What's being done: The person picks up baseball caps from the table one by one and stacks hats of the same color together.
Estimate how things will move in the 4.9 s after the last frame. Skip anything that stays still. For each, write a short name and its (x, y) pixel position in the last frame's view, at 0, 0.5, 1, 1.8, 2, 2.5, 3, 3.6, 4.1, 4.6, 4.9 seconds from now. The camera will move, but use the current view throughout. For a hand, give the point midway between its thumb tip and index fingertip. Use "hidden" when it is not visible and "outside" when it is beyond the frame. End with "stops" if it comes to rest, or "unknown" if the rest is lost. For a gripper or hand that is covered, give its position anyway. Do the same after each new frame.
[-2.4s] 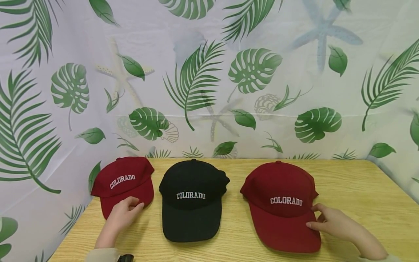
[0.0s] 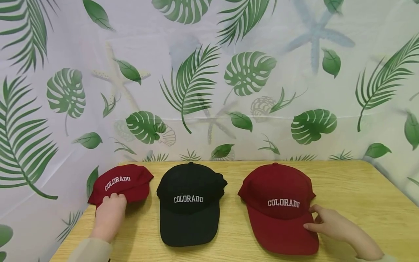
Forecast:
red Colorado baseball cap: (120, 186) (120, 179) (119, 168) (175, 141) (200, 138) (247, 148) (276, 166) (283, 178) (282, 185) (278, 174) (278, 169)
left hand: (134, 197) (123, 194) (118, 188) (163, 171) (183, 168) (222, 172) (256, 179) (286, 191) (289, 199) (268, 186) (268, 179)
right hand: (303, 213) (304, 212) (303, 212) (307, 208) (308, 206) (309, 205) (310, 205) (317, 188) (312, 187) (310, 187) (314, 183)

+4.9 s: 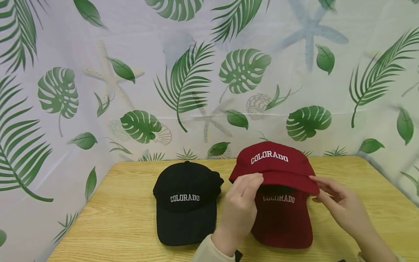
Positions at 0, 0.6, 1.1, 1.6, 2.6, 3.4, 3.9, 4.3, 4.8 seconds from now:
red Colorado baseball cap: (273, 167) (277, 182) (276, 193) (278, 195) (278, 206) stops
left hand: (263, 177) (276, 201) (278, 218) (268, 206) (254, 199) (255, 197) (254, 200) (258, 212) (258, 213)
right hand: (309, 180) (307, 185) (301, 198) (302, 198) (305, 197) (300, 194) (302, 196) (303, 210) (302, 211)

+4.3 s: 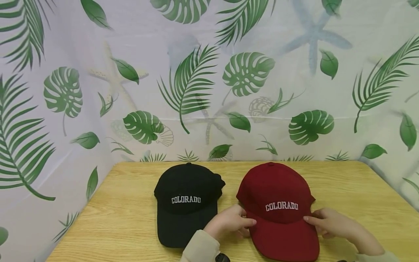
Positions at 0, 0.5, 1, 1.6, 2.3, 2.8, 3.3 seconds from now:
red Colorado baseball cap: (279, 211) (279, 211) (278, 211) (279, 209) (283, 203) stops
left hand: (259, 215) (260, 216) (260, 216) (260, 214) (263, 214) (242, 198) unknown
right hand: (305, 214) (303, 215) (302, 214) (302, 214) (304, 208) (297, 209) unknown

